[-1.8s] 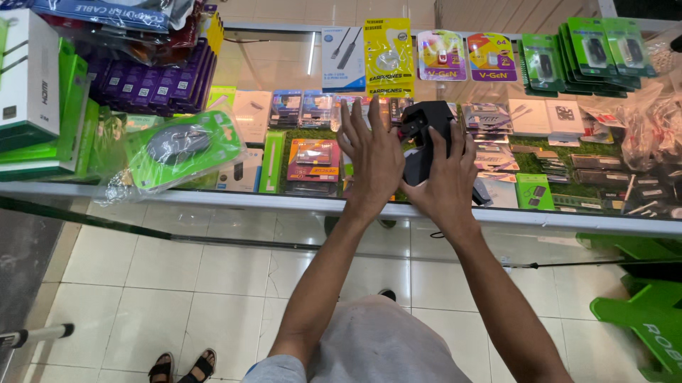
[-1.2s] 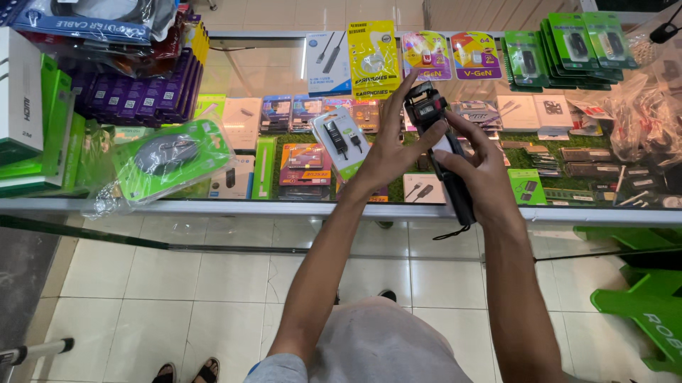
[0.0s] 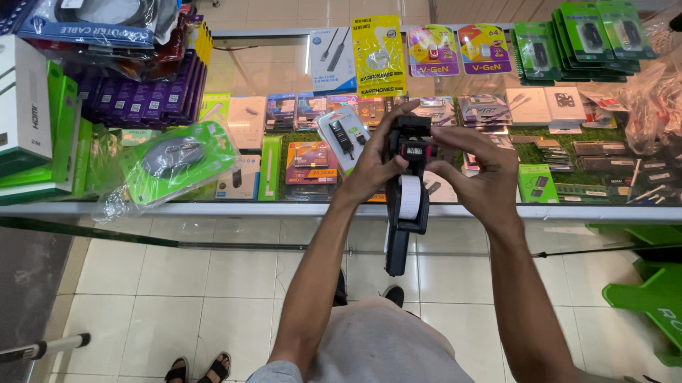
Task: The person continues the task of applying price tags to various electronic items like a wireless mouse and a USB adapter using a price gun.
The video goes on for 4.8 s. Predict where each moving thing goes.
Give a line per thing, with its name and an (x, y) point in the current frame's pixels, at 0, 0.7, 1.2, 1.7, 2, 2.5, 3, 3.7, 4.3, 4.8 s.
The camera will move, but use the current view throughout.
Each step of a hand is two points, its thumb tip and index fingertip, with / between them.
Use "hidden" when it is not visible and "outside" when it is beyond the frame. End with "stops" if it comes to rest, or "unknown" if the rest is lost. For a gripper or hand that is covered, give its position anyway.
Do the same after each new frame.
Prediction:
black price gun: (408, 181) (406, 183) (403, 189) (401, 191) (402, 191) (402, 195) (400, 197) (397, 201) stops
left hand: (402, 166)/(412, 104) (397, 168)/(411, 101) (395, 178)/(406, 105) (397, 177)/(407, 106) (395, 179)/(406, 109) (395, 183)/(403, 111) (396, 185)/(403, 114) (392, 192)/(400, 117) stops
right hand: (422, 170)/(435, 138) (433, 163)/(437, 148) (426, 170)/(432, 157) (430, 173)/(434, 159) (424, 174)/(431, 161) (427, 174)/(434, 161) (421, 181)/(428, 167) (428, 181)/(432, 171) (418, 188)/(426, 178) (420, 183)/(426, 171)

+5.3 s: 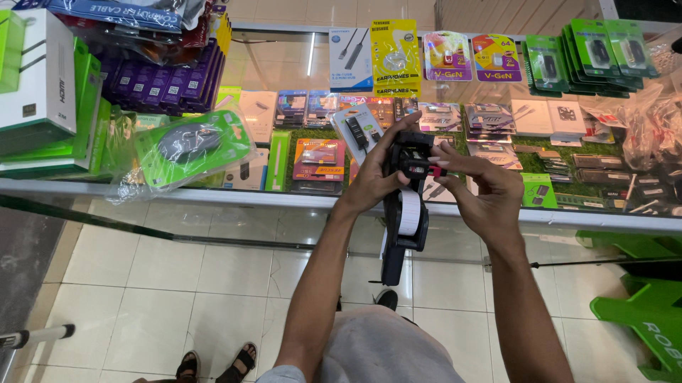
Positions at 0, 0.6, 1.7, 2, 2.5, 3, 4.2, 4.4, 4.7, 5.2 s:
black price gun: (408, 197) (413, 200) (440, 164) (437, 161) (441, 149) (441, 150) (474, 111) (485, 109) (480, 114) (466, 106)
white and green USB 2.0 hub blister pack: (359, 133) (359, 133) (359, 133) (359, 133) (359, 133) (359, 133) (359, 133) (364, 136) (362, 142) (385, 165)
left hand: (405, 184)/(413, 118) (412, 193)/(423, 115) (365, 139)/(357, 103) (374, 137)/(373, 109) (385, 131)/(385, 109) (391, 123)/(394, 116) (409, 162)/(375, 111) (402, 144)/(337, 120) (382, 147)/(317, 117) (376, 135)/(380, 129)
right hand: (433, 180)/(440, 168) (436, 183)/(443, 181) (418, 198)/(431, 212) (419, 197)/(433, 212) (431, 181)/(413, 198) (435, 185)/(412, 198) (417, 162)/(431, 153) (426, 151)/(438, 149) (431, 159)/(436, 154) (420, 171)/(423, 153)

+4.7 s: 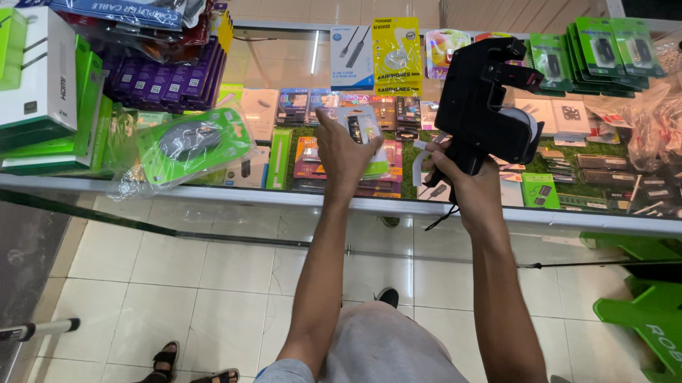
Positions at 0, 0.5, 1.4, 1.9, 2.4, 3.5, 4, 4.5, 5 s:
black price gun: (482, 112) (468, 103) (485, 123) (474, 120) (471, 120) (489, 123) (454, 133) (432, 117) (450, 113)
white and green USB 2.0 hub blister pack: (362, 138) (385, 161) (387, 165) (388, 166) (387, 170) (380, 176) (375, 173) (354, 154) (296, 108)
left hand: (383, 144)/(318, 113) (377, 131)/(382, 125) (391, 139)/(385, 139) (398, 166)/(381, 132) (397, 163)/(381, 130) (396, 168)/(381, 160) (394, 175)/(364, 144) (404, 215)/(329, 137) (333, 150)/(266, 99)
right hand: (432, 157)/(437, 152) (420, 168)/(423, 150) (426, 184)/(434, 161) (415, 188)/(422, 164) (420, 189)/(425, 171) (441, 180)/(451, 167) (404, 192)/(423, 170) (384, 169)/(395, 160) (401, 164)/(409, 155)

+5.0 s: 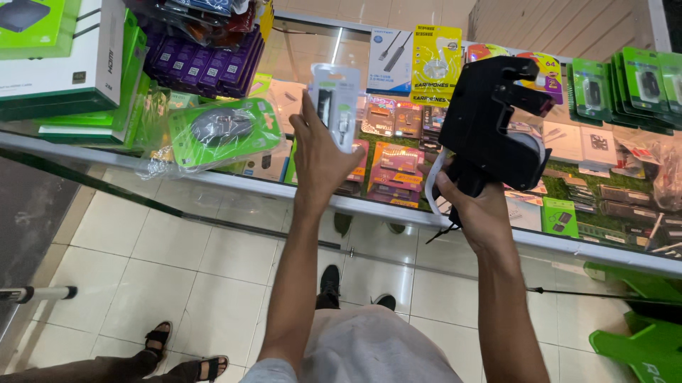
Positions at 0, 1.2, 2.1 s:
black price gun: (490, 133) (509, 152) (483, 172)
white and green USB 2.0 hub blister pack: (334, 110) (295, 68) (295, 68)
white and blue USB hub box: (390, 62) (364, 73) (413, 160)
left hand: (364, 156)/(303, 97) (394, 110)/(363, 87) (492, 168)/(452, 110)
right hand: (433, 178)/(441, 169) (466, 188)/(470, 198) (458, 211)/(457, 223)

